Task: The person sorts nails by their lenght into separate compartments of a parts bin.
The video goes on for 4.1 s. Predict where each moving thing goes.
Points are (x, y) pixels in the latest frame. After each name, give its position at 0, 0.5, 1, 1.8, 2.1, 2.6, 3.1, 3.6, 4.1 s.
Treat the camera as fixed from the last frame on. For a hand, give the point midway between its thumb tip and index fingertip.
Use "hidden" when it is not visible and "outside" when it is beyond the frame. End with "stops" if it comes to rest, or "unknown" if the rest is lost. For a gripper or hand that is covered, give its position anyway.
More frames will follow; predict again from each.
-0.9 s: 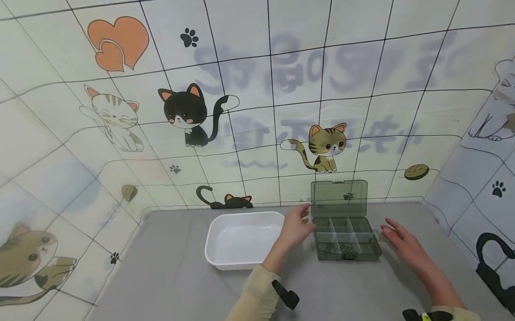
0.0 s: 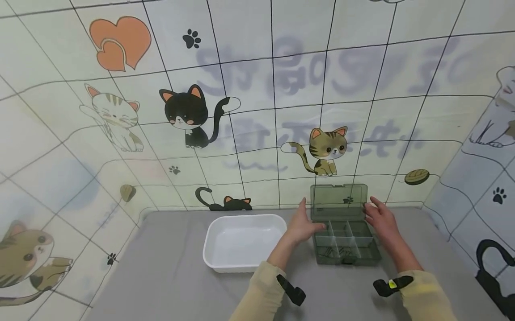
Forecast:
left hand: (318, 211) (320, 213) (322, 209) (327, 213) (329, 220) (332, 238) (332, 251) (343, 256) (346, 251)
right hand: (373, 200) (369, 199) (371, 199) (376, 205) (376, 214) (370, 233) (365, 246) stops

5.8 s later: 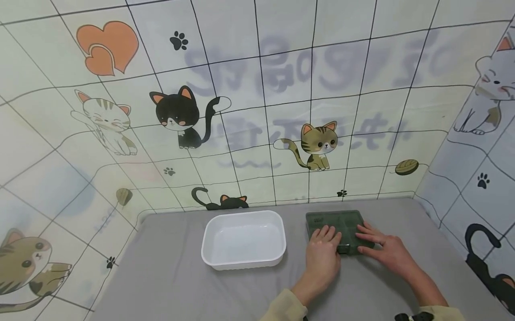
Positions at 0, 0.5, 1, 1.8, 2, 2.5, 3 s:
right hand: (360, 242) (360, 243) (356, 246) (352, 241) stops

